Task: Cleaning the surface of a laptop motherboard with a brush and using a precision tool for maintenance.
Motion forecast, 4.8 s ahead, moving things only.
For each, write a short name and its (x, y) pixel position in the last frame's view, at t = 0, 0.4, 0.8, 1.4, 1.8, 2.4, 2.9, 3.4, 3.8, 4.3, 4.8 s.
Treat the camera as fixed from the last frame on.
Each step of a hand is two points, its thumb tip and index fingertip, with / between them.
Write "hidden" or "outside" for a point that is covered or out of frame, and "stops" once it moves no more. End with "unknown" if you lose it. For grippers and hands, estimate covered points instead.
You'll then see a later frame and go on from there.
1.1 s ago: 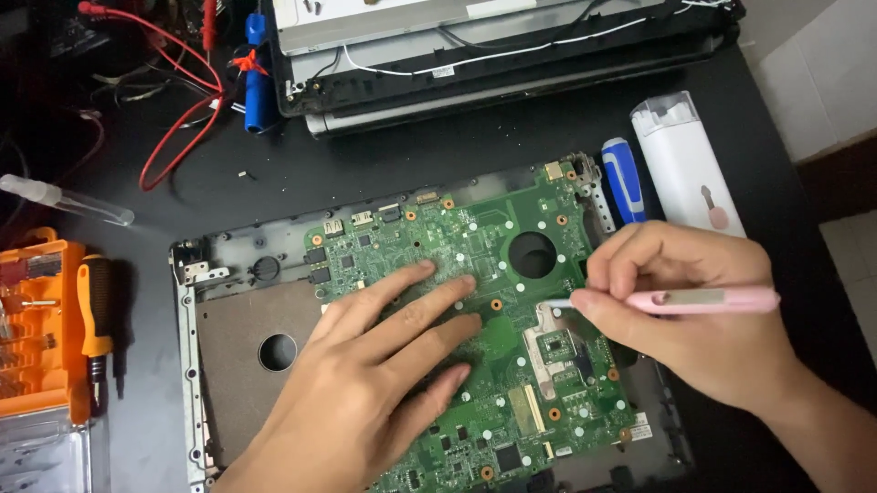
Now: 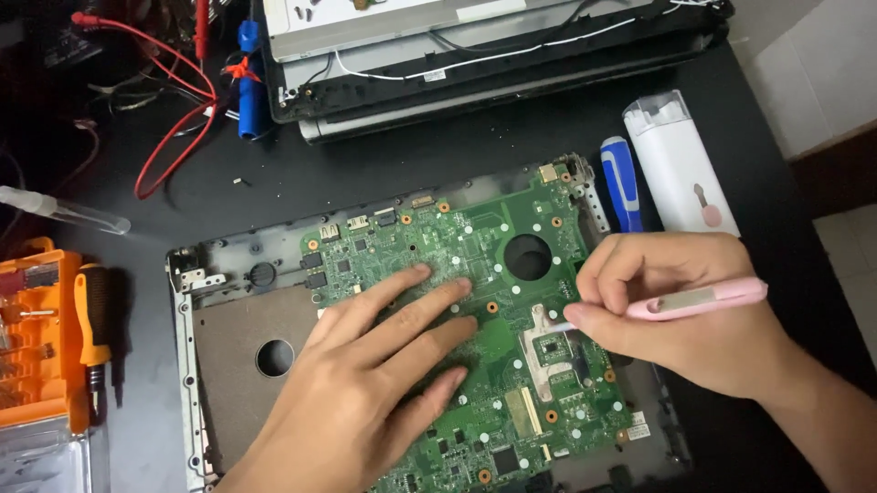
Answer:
pink pen-shaped precision tool: (666, 307) (668, 303) (670, 294) (674, 317) (676, 322) (672, 334) (668, 319) (655, 329) (649, 328) (641, 334) (636, 334)
right hand: (568, 316)/(629, 326) (580, 321)/(647, 329) (579, 309)/(644, 320) (592, 350)/(654, 345) (589, 362)/(644, 357) (593, 375)/(640, 364) (584, 354)/(639, 352) (572, 360)/(624, 360) (566, 356)/(624, 357) (558, 361)/(615, 362) (550, 360)/(607, 362)

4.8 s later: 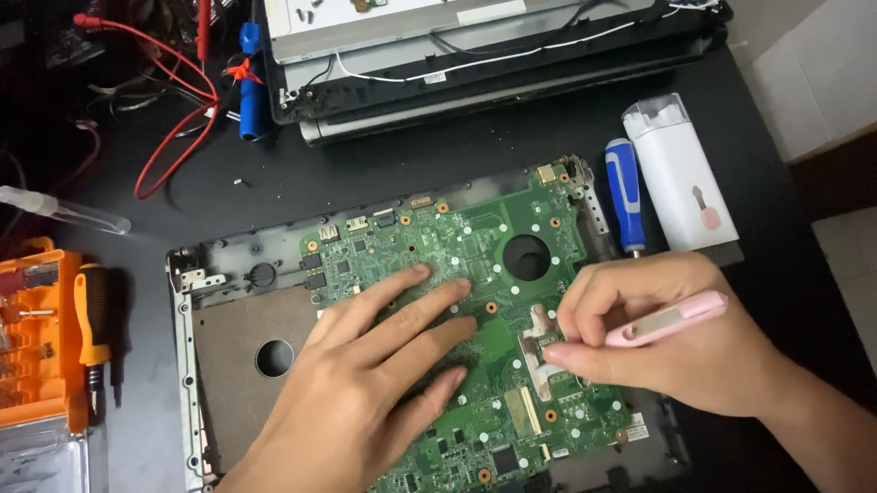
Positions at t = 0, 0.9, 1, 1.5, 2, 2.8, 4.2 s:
pink pen-shaped precision tool: (634, 333) (635, 310) (638, 306) (646, 299) (648, 290) (646, 300) (654, 298)
right hand: (549, 358)/(605, 360) (553, 328)/(590, 333) (554, 320)/(596, 328) (560, 304)/(603, 321) (563, 291)/(604, 303) (561, 314)/(605, 323) (568, 313)/(615, 322)

